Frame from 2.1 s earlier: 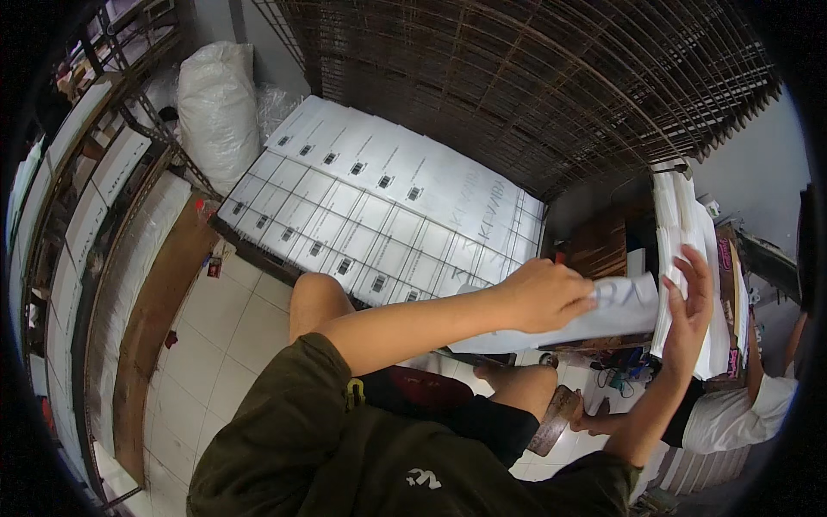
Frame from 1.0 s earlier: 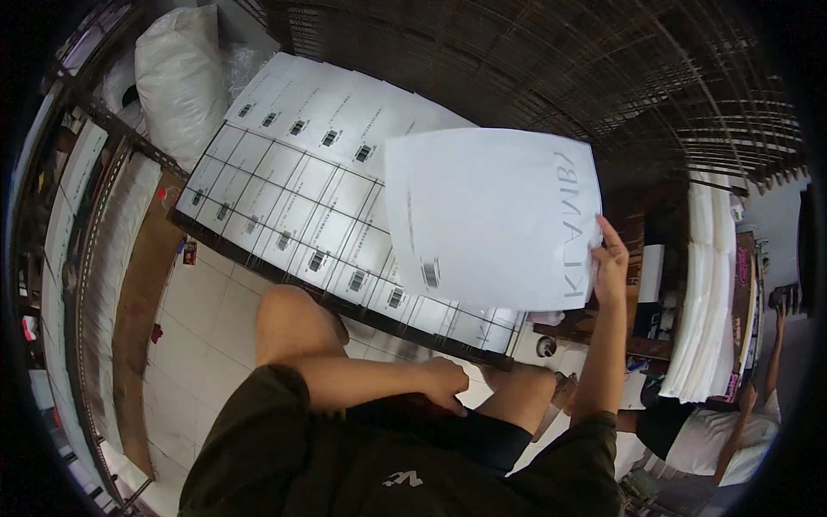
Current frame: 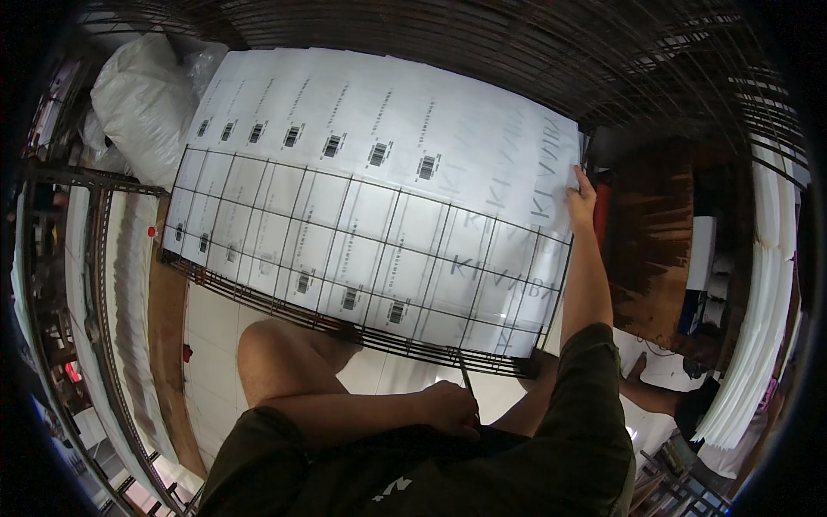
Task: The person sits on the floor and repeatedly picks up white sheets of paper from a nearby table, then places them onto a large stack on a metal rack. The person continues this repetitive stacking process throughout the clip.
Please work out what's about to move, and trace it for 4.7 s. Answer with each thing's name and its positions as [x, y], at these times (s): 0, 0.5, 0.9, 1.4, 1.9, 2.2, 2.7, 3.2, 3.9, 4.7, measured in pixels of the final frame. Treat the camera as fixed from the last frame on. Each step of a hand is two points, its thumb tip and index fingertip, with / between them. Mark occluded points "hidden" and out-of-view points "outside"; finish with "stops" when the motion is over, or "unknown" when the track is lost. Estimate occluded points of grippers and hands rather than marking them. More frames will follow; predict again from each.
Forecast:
white printed KLAMBY sheet: hidden hidden hidden hidden hidden hidden hidden hidden [99, 466] [151, 204]
left hand: [473, 435]/[474, 425] [473, 439]/[476, 427] [463, 437]/[460, 412] [446, 407]/[424, 385] [423, 385]/[397, 367] [428, 382]/[400, 366] [433, 380]/[405, 366] [447, 395]/[428, 376] [436, 425]/[426, 402] [457, 443]/[458, 421]
right hand: [567, 191]/[574, 166] [584, 209]/[597, 191] [591, 348]/[602, 331] [670, 419]/[707, 429] [705, 441]/[721, 451] unknown

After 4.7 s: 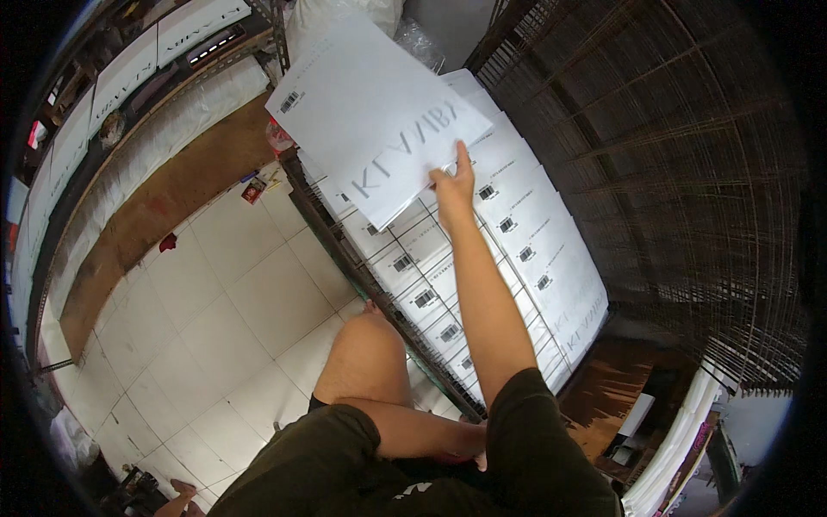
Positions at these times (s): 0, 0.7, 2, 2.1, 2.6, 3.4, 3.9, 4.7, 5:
white printed KLAMBY sheet: [368, 119] [383, 186] [388, 186] [387, 186] [397, 187] stops
left hand: [480, 469]/[483, 454] [481, 470]/[484, 454] [481, 476]/[484, 458] [481, 477]/[484, 459] [468, 481]/[471, 463] [459, 443]/[458, 418] [441, 434]/[437, 408] stops
right hand: [433, 173]/[458, 142] [433, 243]/[456, 215] [435, 247]/[458, 224] [432, 247]/[455, 226] [462, 266]/[487, 246] [605, 506]/[616, 510] [515, 470]/[529, 466] [523, 485]/[534, 482] [596, 507]/[603, 507]

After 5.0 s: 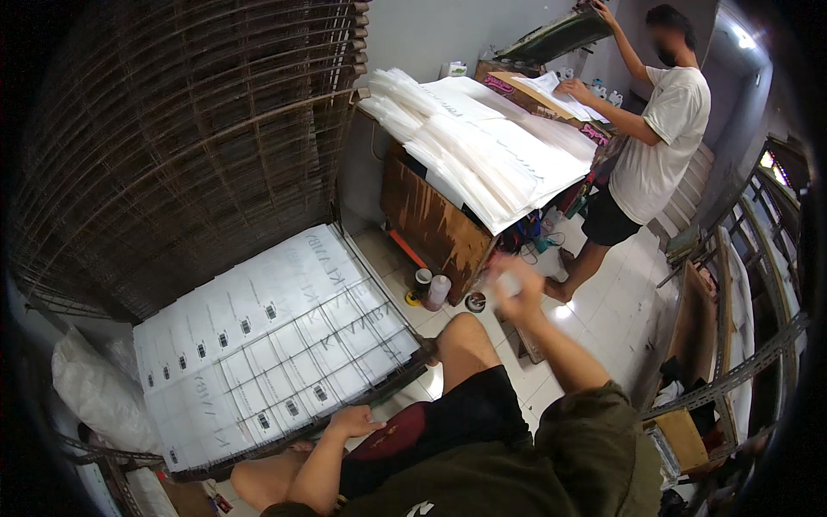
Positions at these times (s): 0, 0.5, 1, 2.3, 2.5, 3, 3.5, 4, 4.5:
white printed KLAMBY sheet: [553, 93] [553, 93] [534, 97] [154, 399] [188, 404] [213, 414] stops
left hand: [386, 425]/[368, 422] [409, 436]/[386, 428] [415, 429]/[395, 425] [418, 437]/[407, 423] [420, 439]/[412, 417] [420, 440]/[415, 409] [423, 438]/[417, 405] [427, 440]/[423, 405] [436, 445]/[434, 414]
right hand: [499, 276]/[501, 267] [559, 123]/[563, 133] [533, 45]/[537, 28] [192, 336]/[169, 310] [239, 372]/[221, 346] [266, 393]/[250, 369] [264, 393]/[247, 369] [268, 394]/[255, 371] [286, 392]/[275, 378]

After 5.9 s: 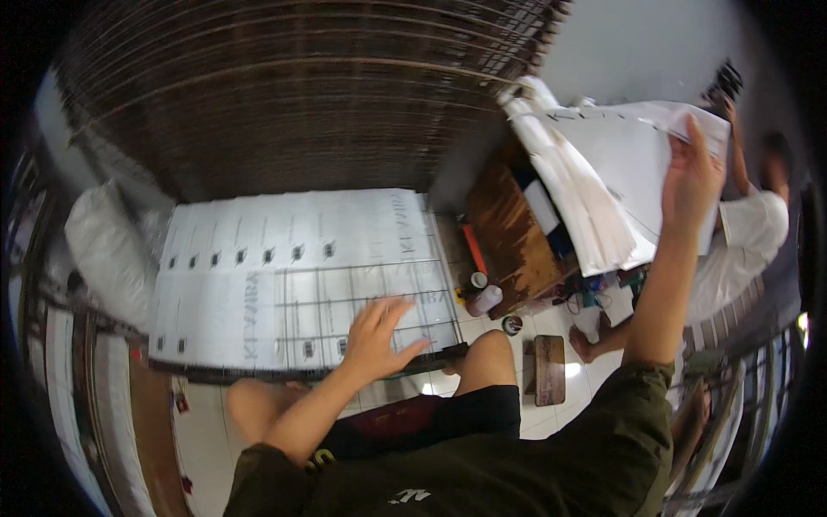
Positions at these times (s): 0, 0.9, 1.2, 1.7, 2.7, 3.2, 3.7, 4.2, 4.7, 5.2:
white printed KLAMBY sheet: [633, 162] [270, 350] [201, 340] [235, 317] [249, 325] [256, 324] stops
white printed KLAMBY sheet: hidden hidden hidden hidden hidden hidden hidden hidden [633, 150] [612, 196]
left hand: [423, 343]/[408, 307] [421, 397]/[398, 362] [442, 446]/[444, 427] [415, 440]/[426, 422] [415, 430]/[430, 414] [419, 429]/[433, 413] [416, 430]/[435, 415] [428, 436]/[441, 417] [411, 438]/[401, 415] [423, 414]/[414, 392]
right hand: [693, 131]/[698, 120] [315, 250]/[281, 241] [253, 268]/[203, 250] [308, 313]/[305, 280] [314, 322]/[307, 292] [320, 318]/[311, 289] [321, 319]/[312, 290] [313, 320]/[311, 292] [527, 241]/[550, 225] [649, 253]/[653, 237]

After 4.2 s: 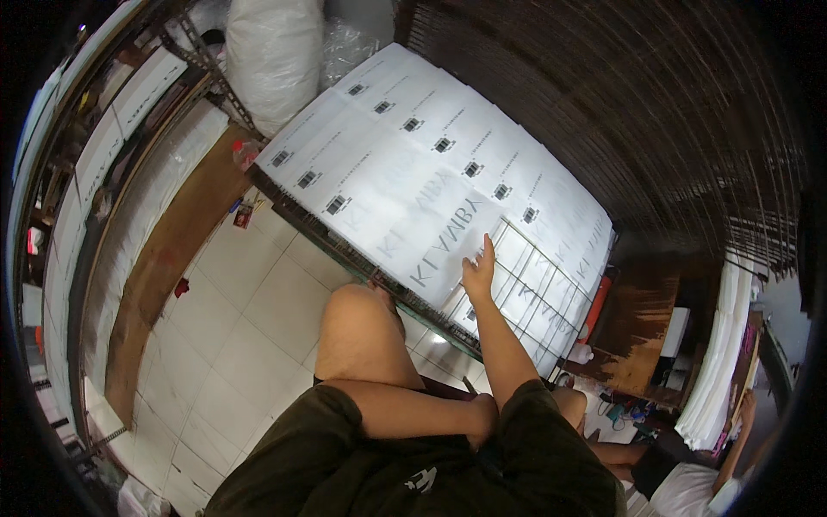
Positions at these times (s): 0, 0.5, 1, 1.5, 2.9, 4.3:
white printed KLAMBY sheet: hidden [768, 387] [736, 395] [732, 464] [476, 219] [437, 247]
left hand: [479, 440]/[497, 429] [475, 438]/[480, 411] [504, 428]/[511, 403] [674, 417]/[701, 406] [480, 439]/[490, 419] [477, 441]/[490, 431]
right hand: [466, 261]/[485, 235] [686, 374]/[704, 377] [707, 443]/[718, 435] unknown

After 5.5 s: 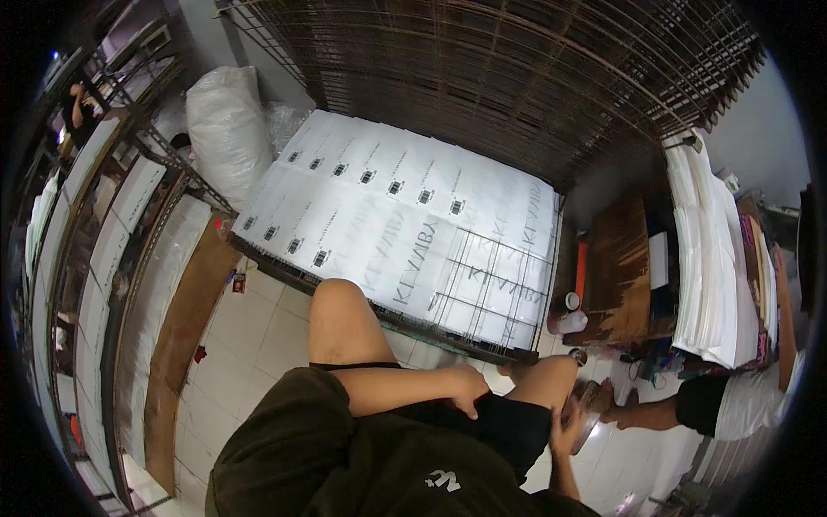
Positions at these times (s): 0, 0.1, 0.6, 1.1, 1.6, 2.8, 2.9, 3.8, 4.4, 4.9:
left hand: [472, 421]/[471, 398] [479, 429]/[480, 404] [476, 380]/[461, 367] [478, 383]/[463, 370] [471, 385]/[461, 369] [459, 378]/[445, 361] stops
right hand: [556, 411]/[572, 399] [535, 430]/[565, 412] [510, 455]/[561, 411] [508, 454]/[563, 411] [500, 454]/[556, 412] unknown

